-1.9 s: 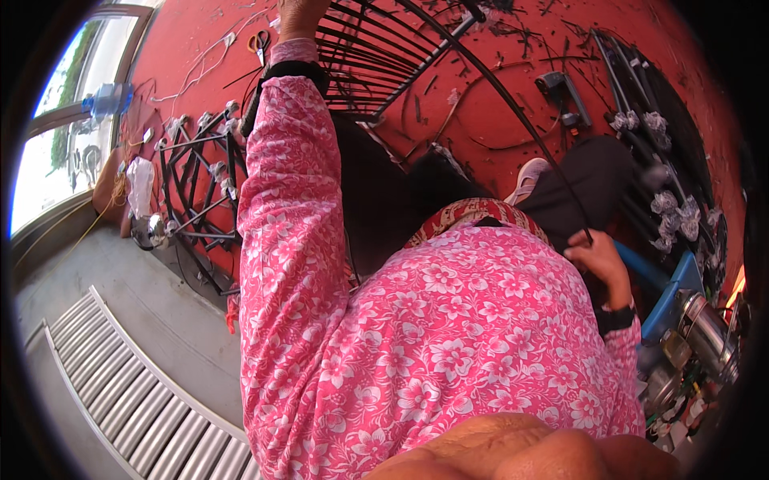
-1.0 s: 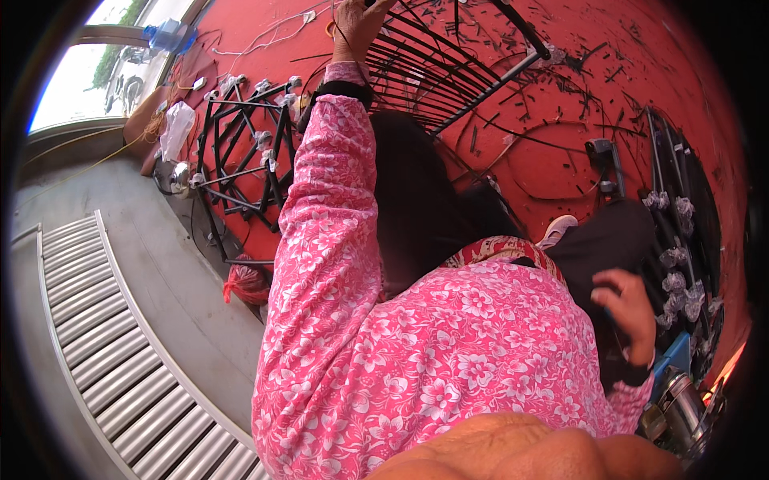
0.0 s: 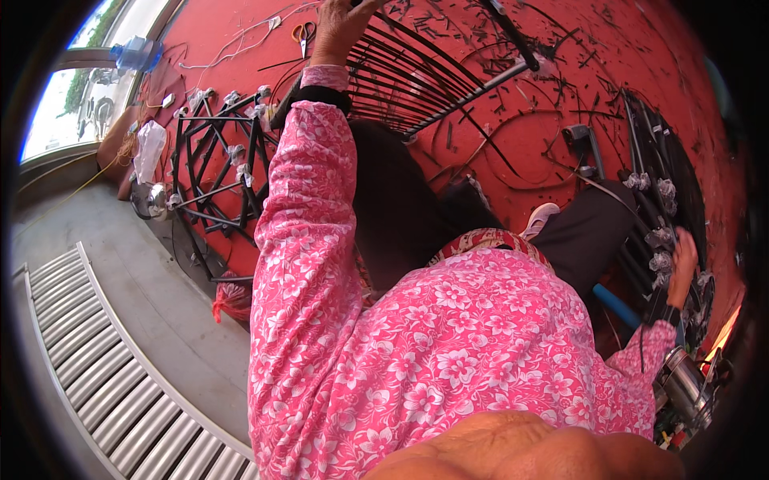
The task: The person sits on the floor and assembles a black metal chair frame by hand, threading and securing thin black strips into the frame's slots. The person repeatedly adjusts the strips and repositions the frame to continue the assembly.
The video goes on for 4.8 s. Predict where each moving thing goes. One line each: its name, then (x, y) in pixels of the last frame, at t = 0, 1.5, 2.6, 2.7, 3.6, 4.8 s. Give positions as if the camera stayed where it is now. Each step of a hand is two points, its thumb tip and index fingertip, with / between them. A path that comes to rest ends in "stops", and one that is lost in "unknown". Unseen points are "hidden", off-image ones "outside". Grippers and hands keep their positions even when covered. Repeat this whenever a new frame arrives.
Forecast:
black metal chair frame: (415, 66) (395, 79) (378, 50) (377, 50) (382, 69) (337, 66)
long thin black weaving strip: (607, 192) (472, 84) (673, 186) (672, 179) (452, 62) (646, 97)
left hand: outside (336, 29)/(332, 26) outside/(324, 1) outside/(320, 3) (335, 35)/(315, 38) (269, 41)/(263, 51)
right hand: (683, 241)/(680, 232) (492, 89)/(499, 97) unknown

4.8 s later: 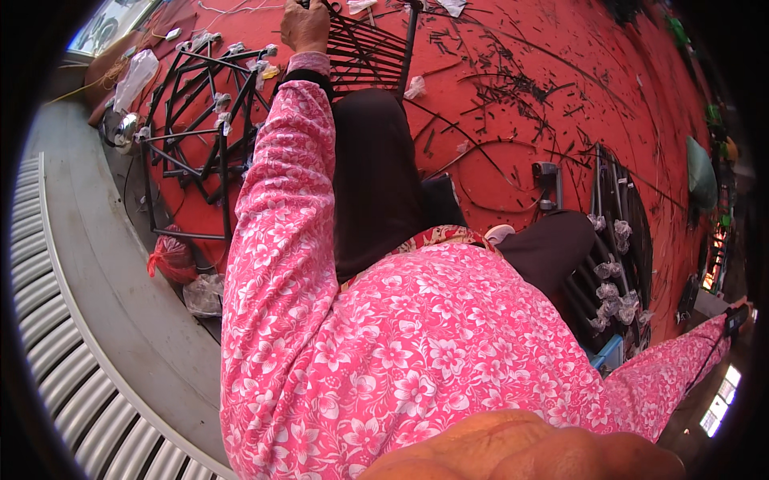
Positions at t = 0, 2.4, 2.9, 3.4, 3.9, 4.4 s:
black metal chair frame: (364, 46) (368, 44) (399, 52) (411, 52) (409, 52) (446, 71)
long thin black weaving strip: (625, 162) (650, 185) (394, 57) (533, 111) (677, 240) (667, 171)
left hand: outside/(301, 4) (327, 2)/(312, 10) (378, 11)/(360, 7) outside outside (431, 29)/(421, 18)
right hand: (740, 287)/(743, 286) (722, 168)/(722, 171) (415, 60)/(418, 51) (533, 164)/(533, 166) (708, 265)/(710, 264) (680, 189)/(682, 184)

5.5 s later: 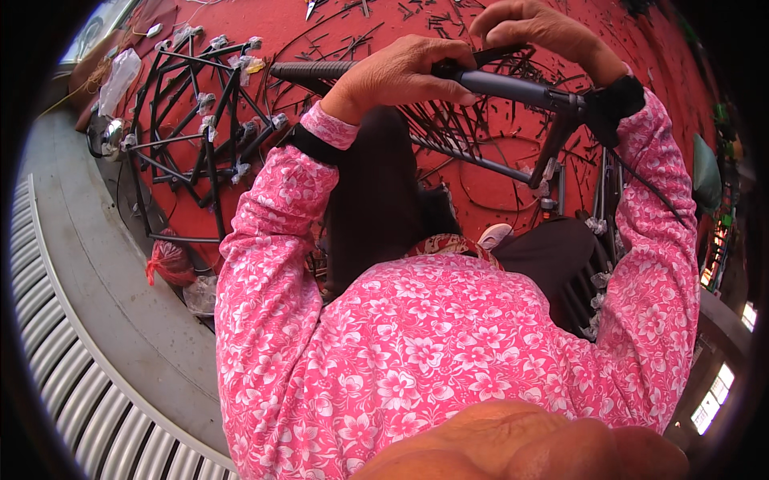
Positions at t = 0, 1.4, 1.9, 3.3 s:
black metal chair frame: (469, 118) (394, 47) (401, 52) (423, 36)
long thin black weaving strip: (495, 54) (464, 110) (499, 146) (634, 87)
left hand: (465, 101)/(465, 75) outside outside outside
right hand: (495, 29)/(483, 28) (518, 312)/(519, 306) (551, 336)/(554, 341) (560, 27)/(567, 31)

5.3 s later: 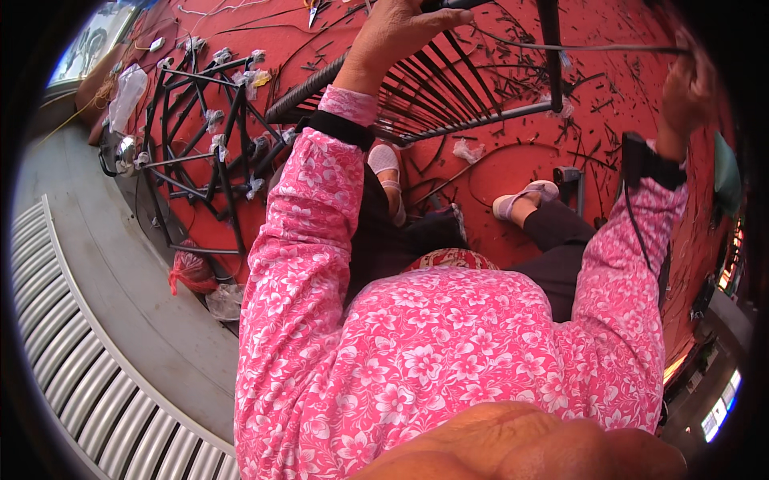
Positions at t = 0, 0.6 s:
black metal chair frame: (445, 74) (430, 69)
long thin black weaving strip: (577, 48) (504, 62)
left hand: (467, 16)/(449, 9) (412, 12)/outside

